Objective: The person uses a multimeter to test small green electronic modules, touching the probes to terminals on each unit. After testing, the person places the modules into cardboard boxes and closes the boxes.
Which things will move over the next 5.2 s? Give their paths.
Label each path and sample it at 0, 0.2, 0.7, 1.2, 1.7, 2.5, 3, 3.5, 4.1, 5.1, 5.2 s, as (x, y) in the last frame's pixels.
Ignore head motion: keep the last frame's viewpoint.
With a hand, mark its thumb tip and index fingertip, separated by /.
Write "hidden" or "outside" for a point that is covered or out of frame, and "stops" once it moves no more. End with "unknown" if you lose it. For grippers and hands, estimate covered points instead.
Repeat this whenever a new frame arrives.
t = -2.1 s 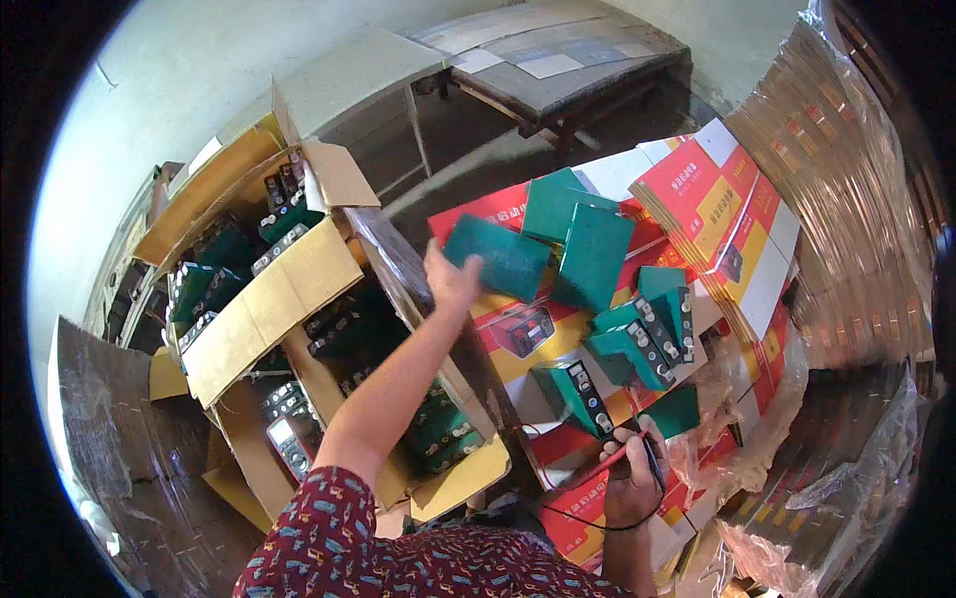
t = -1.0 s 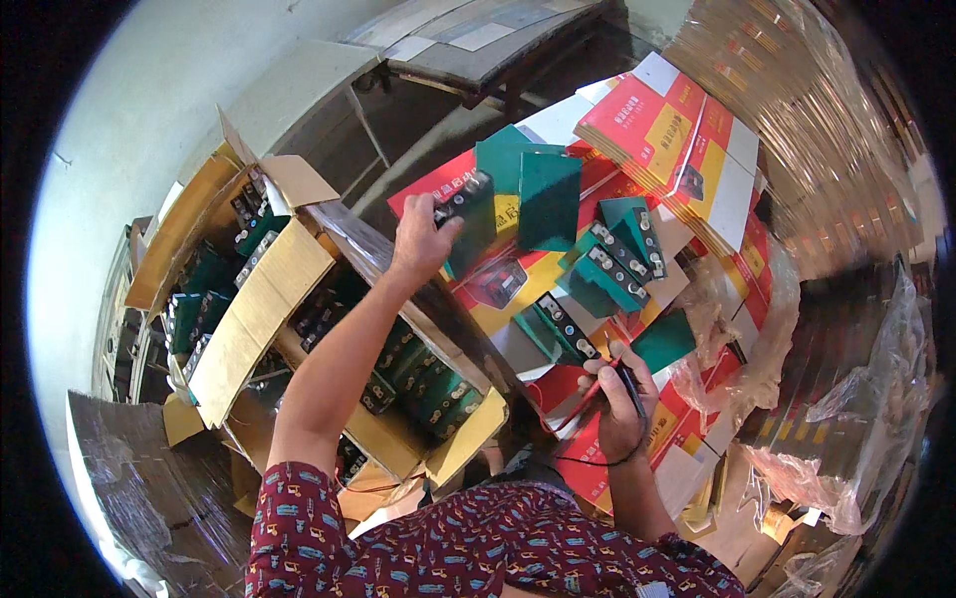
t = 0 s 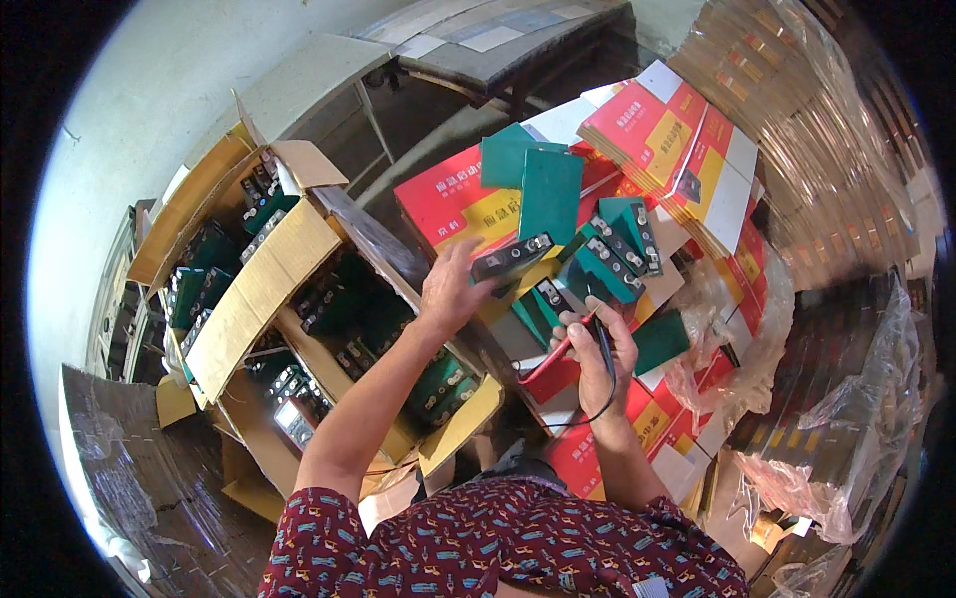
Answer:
green battery cell: (550, 196) (550, 196) (550, 196) (550, 196) (550, 196) (550, 196) (550, 196) (550, 196) (550, 196) (526, 188) (505, 170)
red multimeter probe: (550, 359) (539, 351) (475, 320) (475, 314) (474, 316) (490, 325) (502, 323) (480, 298) (595, 374) (632, 339) (631, 343)
black multimeter probe: (602, 344) (592, 338) (585, 311) (575, 295) (569, 293) (583, 278) (585, 272) (573, 271) (638, 355) (623, 387) (626, 383)
left hand: (490, 278)/(476, 239) (526, 359)/(513, 300) (485, 307)/(480, 285) (487, 304)/(483, 283) (486, 306)/(482, 286) (496, 297)/(493, 272) (508, 299)/(500, 273) (485, 304)/(483, 276) (528, 320)/(550, 304) (523, 198)/(520, 187) (502, 192)/(497, 177)
right hand: (578, 326)/(587, 301) (568, 320)/(568, 297) (568, 286)/(566, 261) (554, 275)/(558, 261) (551, 275)/(554, 259) (560, 268)/(560, 255) (566, 264)/(568, 249) (561, 267)/(567, 249) (632, 333)/(628, 317) (638, 365)/(633, 357) (642, 358)/(637, 350)

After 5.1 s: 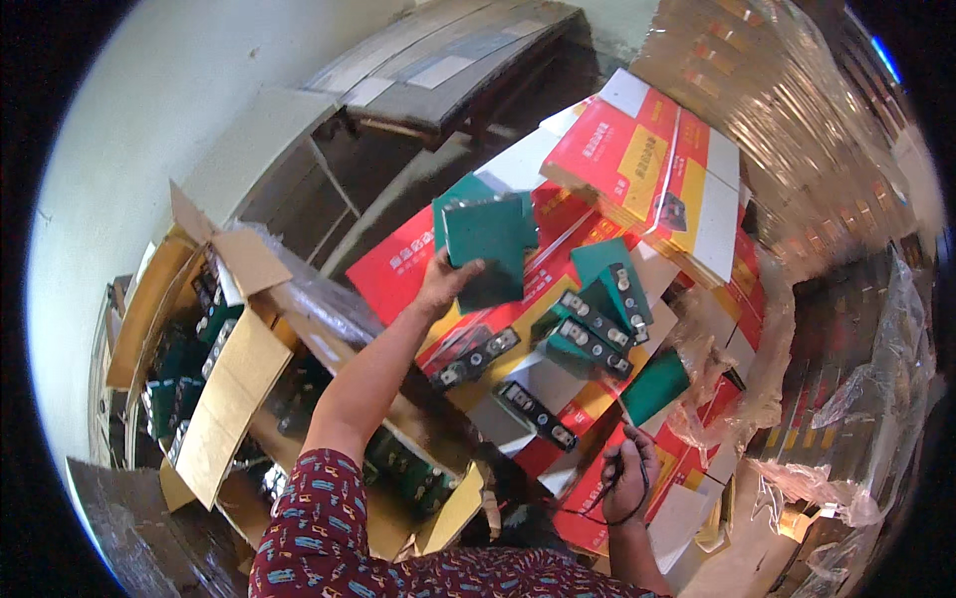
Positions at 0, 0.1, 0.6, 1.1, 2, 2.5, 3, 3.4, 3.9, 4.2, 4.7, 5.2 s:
green battery cell: (484, 251) (455, 240) (437, 288) stops
red multimeter probe: (621, 411) (620, 418) (590, 459) (506, 434) (404, 337) (405, 338) (407, 337) (402, 337) (434, 325) (433, 328) (409, 336) (494, 473)
black multimeter probe: (615, 465) (619, 462) (638, 464) (570, 397) (498, 287) (495, 286) (495, 285) (489, 282) (511, 261) (512, 266) (490, 300) (557, 473)
left hand: (482, 264)/(478, 249) (456, 265)/(449, 245) (432, 309)/(423, 286) (419, 308)/(397, 275) (417, 321)/(406, 300) (415, 321)/(404, 297) (415, 321)/(407, 295) (412, 319)/(406, 294) (436, 316)/(430, 309) (432, 320)/(426, 312) (411, 325)/(403, 296) (504, 475)/(507, 451)
right hand: (630, 440)/(625, 429) (633, 435)/(628, 424) (610, 433)/(604, 413) (525, 383)/(532, 348) (468, 280)/(468, 267) (468, 277)/(469, 263) (471, 277)/(471, 265) (462, 279)/(462, 266) (485, 261)/(487, 246) (481, 265)/(483, 249) (473, 294)/(477, 268) (535, 445)/(521, 421)

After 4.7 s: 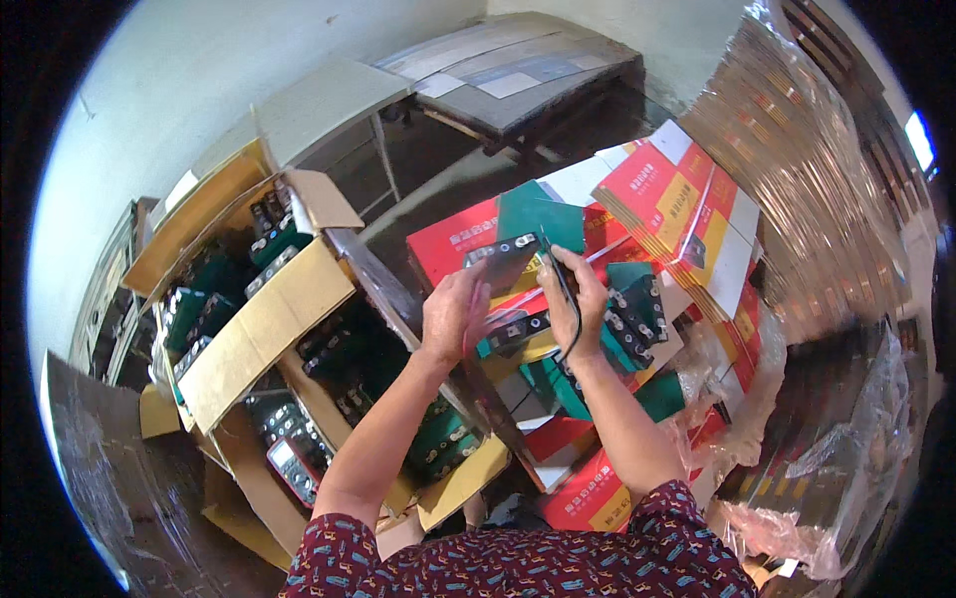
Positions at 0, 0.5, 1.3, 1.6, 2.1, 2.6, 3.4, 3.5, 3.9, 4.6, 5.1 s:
green battery cell: (660, 396) (660, 396) (660, 396) (660, 396) (660, 396) (660, 396) (641, 397) (648, 398) (644, 413) (599, 434) (599, 434)
red multimeter probe: (476, 299) (541, 422) (553, 462) (543, 452) (487, 436) (492, 452) (493, 450) (496, 447) (500, 450) (567, 484) (563, 467)
black multimeter probe: (560, 280) (590, 433) (602, 469) (557, 456) (500, 440) (505, 452) (502, 451) (505, 448) (513, 449) (579, 478) (612, 481)
left hand: (480, 289)/(481, 263) (545, 429)/(560, 400) (536, 446)/(546, 451) (526, 450)/(530, 455) (495, 462)/(496, 464) (501, 480)/(494, 486) (502, 474)/(493, 482) (505, 471)/(495, 477) (509, 474)/(501, 482) (559, 501)/(551, 500) (556, 489)/(556, 465)
right hand: (548, 271)/(555, 252) (578, 404)/(566, 385) (588, 452)/(586, 436) (538, 476)/(579, 429) (518, 494)/(546, 446) (620, 432)/(623, 434) (646, 392)/(648, 393) (652, 390)/(652, 389) (618, 422)/(635, 427) (568, 473)/(575, 461) (608, 483)/(604, 475)

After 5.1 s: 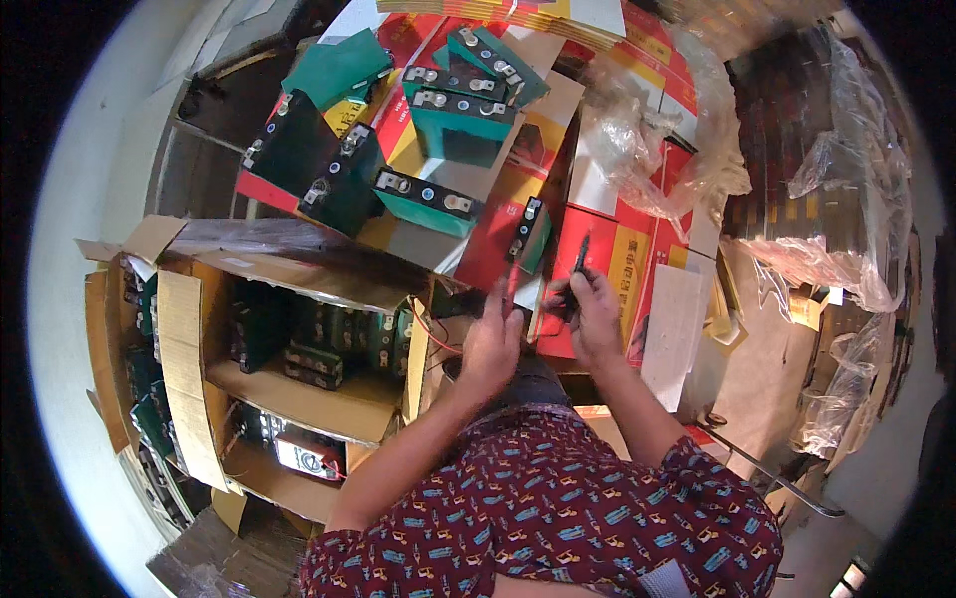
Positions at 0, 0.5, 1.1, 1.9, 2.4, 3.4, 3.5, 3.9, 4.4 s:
red multimeter probe: (511, 287) (499, 277) (488, 279) (514, 248) hidden hidden hidden hidden hidden
black multimeter probe: (577, 274) (575, 263) (556, 272) (559, 270) (577, 255) (576, 247) stops
left hand: (518, 316)/(504, 289) (503, 289)/(501, 255) (491, 292)/(486, 264) (522, 267)/(519, 231) (542, 259)/(540, 241) (547, 247)/(538, 236) (547, 246)/(538, 235) (547, 250)/(539, 235) (543, 254)/(538, 233)
right hand: (572, 279)/(563, 271) (564, 256)/(565, 234) (539, 266)/(537, 254) (543, 264)/(538, 254) (562, 249)/(557, 243) (561, 243)/(557, 237) stops

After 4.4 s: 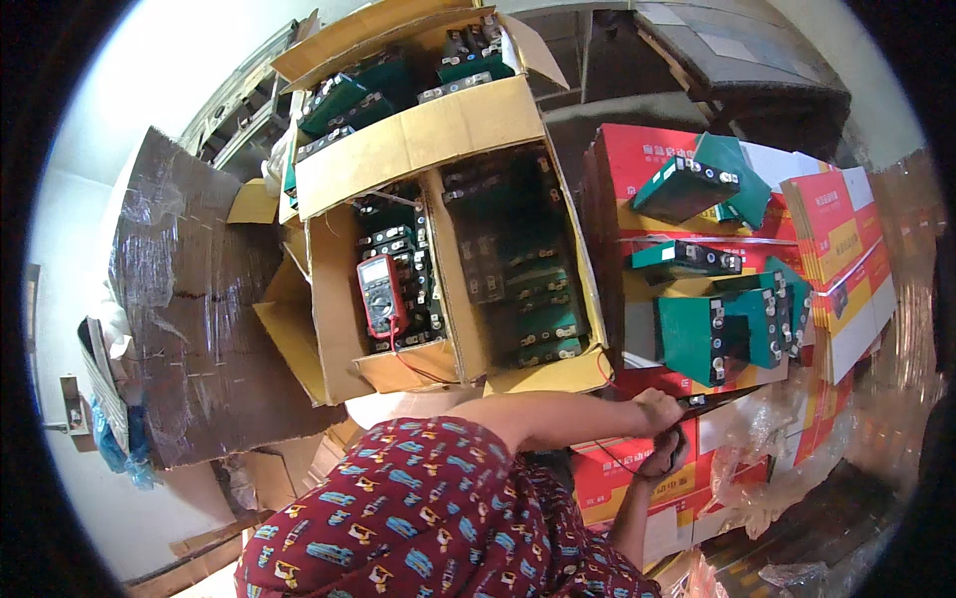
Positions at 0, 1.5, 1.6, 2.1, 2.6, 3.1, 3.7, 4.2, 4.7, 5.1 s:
green battery cell: (692, 402) (692, 402) (692, 402) (692, 402) (692, 402) (692, 402) (692, 402) (652, 414) (650, 461) (602, 295)
red multimeter probe: hidden (497, 354) (497, 355) (483, 353) (480, 346) (508, 244) (499, 225) (500, 227) (510, 224) (517, 222)
black multimeter probe: (677, 444) (515, 338) (515, 337) (503, 336) (500, 327) (521, 241) (504, 250) hidden hidden hidden
left hand: (664, 423)/(675, 410) (504, 358)/(490, 355) (504, 357)/(490, 354) (499, 357)/(483, 357) (496, 347)/(485, 352) (523, 273)/(532, 266) (515, 241)/(519, 237) (517, 245)/(522, 246) (528, 242)/(532, 245) (534, 239)/(537, 247)
right hand: (677, 435)/(677, 428) (547, 279)/(561, 281) (548, 274)/(559, 276) (543, 231)/(548, 224) (545, 241)/(556, 234) (543, 234)/(535, 237) (594, 375)/(596, 365) (669, 422)/(670, 414) (654, 492)/(678, 483) (626, 348)/(657, 326)

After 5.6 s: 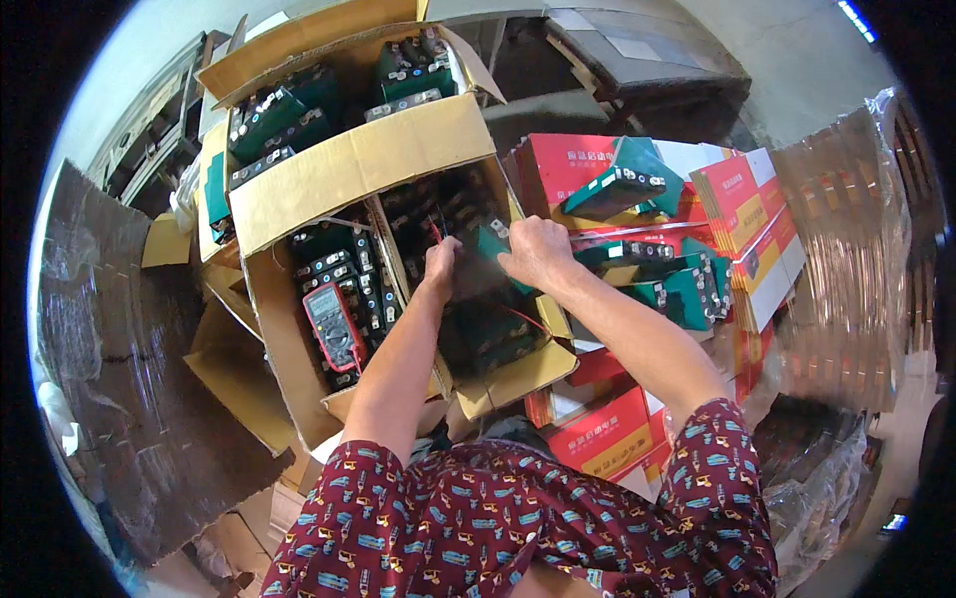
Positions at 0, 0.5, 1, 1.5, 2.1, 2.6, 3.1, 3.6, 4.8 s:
green battery cell: (503, 251) (481, 271) (499, 292) (499, 292) hidden hidden hidden hidden hidden
green battery cell: (645, 298) (645, 298) (645, 298) (645, 298) (645, 298) (645, 298) (645, 298) (643, 334) (490, 304)
red multimeter probe: (436, 232) (437, 231) (448, 234) (449, 244) (446, 247) (462, 295) (449, 285) (454, 280) (438, 321)
black multimeter probe: hidden (444, 225) hidden hidden hidden (470, 280) hidden hidden (446, 312)
left hand: (460, 241)/(464, 251) (456, 243)/(462, 251) (467, 246)/(470, 256) (473, 257)/(471, 268) (461, 260)/(461, 270) (480, 302)/(475, 314) (473, 298)/(474, 304) (470, 298)/(476, 303) (465, 328)/(470, 323)
right hand: (508, 259)/(524, 249) (493, 271)/(489, 269) (491, 321)/(500, 318) (522, 341)/(528, 335) (473, 305)/(487, 318) (475, 275)/(458, 294) (630, 317)/(654, 298) (655, 358)/(667, 335) (503, 306)/(498, 302)

